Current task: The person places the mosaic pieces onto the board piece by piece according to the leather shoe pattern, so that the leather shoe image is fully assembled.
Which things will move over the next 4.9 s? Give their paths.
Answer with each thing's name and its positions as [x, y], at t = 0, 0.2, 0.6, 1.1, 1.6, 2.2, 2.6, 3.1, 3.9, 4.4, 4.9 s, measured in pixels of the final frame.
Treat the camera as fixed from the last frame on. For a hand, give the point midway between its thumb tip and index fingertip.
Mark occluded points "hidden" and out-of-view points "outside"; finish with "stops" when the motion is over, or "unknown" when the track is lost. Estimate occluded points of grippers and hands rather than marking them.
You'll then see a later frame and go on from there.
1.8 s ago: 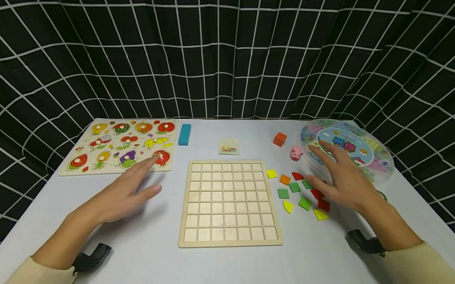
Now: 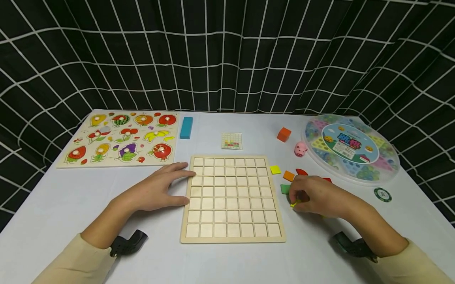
yellow quarter-circle tile: [293, 204] [294, 203] [295, 203] [296, 202] [270, 187] [218, 186] [207, 191] stops
right hand: [296, 208] [292, 207] [296, 208] [297, 206] [272, 189] [223, 184] [211, 189] [212, 195] [240, 184] [285, 191] [323, 205]

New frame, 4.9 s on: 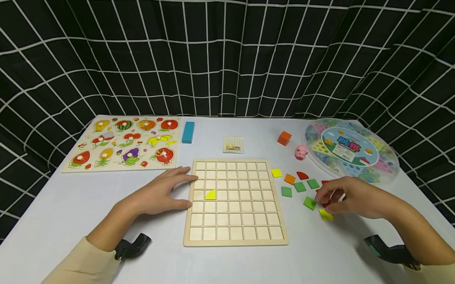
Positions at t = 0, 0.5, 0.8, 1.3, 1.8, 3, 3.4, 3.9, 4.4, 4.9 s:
yellow quarter-circle tile: [326, 215] [324, 213] [325, 213] [312, 202] [273, 187] [233, 196] stops
right hand: [324, 207] [326, 214] [326, 216] [315, 203] [276, 186] [238, 194] [237, 195] [238, 193] [263, 180] [277, 174]

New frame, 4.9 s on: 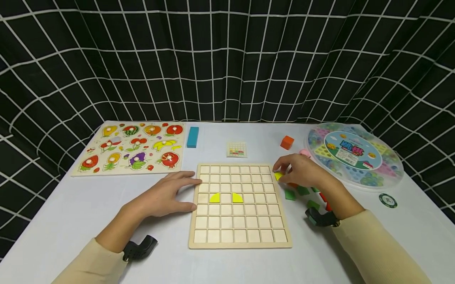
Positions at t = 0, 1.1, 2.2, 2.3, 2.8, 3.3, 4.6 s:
yellow square tile: [279, 177] [252, 179] [226, 210] stops
right hand: [279, 177] [255, 176] [228, 208] [227, 208] [227, 210] [237, 200] [295, 183]

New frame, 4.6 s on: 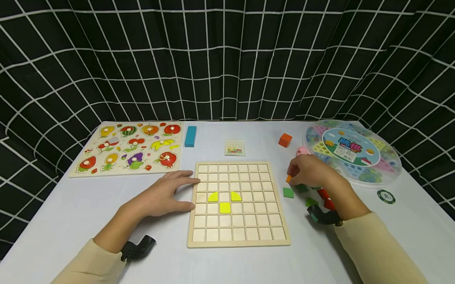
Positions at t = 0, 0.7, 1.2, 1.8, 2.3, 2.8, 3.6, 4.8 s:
orange square tile: [289, 178] [265, 170] [224, 195] [213, 209] stops
green square tile: [288, 192] [288, 192] [288, 192] [288, 192] [288, 192] [288, 192] [288, 192] [257, 189]
right hand: [293, 181] [270, 169] [227, 192] [214, 208] [213, 210] [227, 199] [274, 187] [261, 188]

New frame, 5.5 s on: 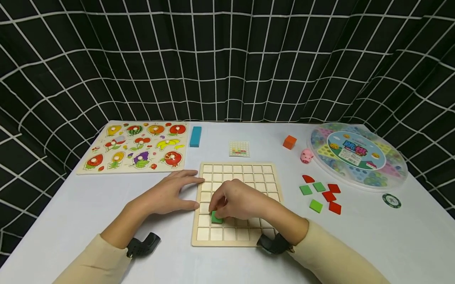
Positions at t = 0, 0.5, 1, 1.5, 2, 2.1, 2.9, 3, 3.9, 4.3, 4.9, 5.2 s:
red square tile: [335, 207] [335, 207] [335, 207] [335, 207] [335, 207] [335, 207] [334, 206] [334, 206] [259, 199] [231, 213] [230, 219] [229, 220]
right hand: [219, 217] [219, 221] [228, 213] [265, 200] [305, 199] [312, 200] [339, 207] [338, 208] [262, 197] [235, 211] [233, 217] [232, 218]

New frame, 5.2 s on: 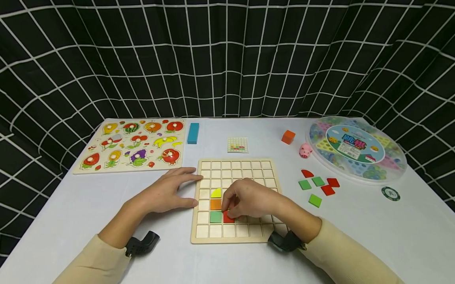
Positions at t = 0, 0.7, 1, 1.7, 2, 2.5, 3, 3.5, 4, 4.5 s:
red square tile: [328, 190] hidden hidden [328, 189] [329, 191] [305, 184] [259, 197] [242, 214] stops
right hand: [231, 216] [266, 196] [295, 191] [331, 191] [331, 193] [305, 183] [263, 196] [244, 211] [243, 217] [265, 203]

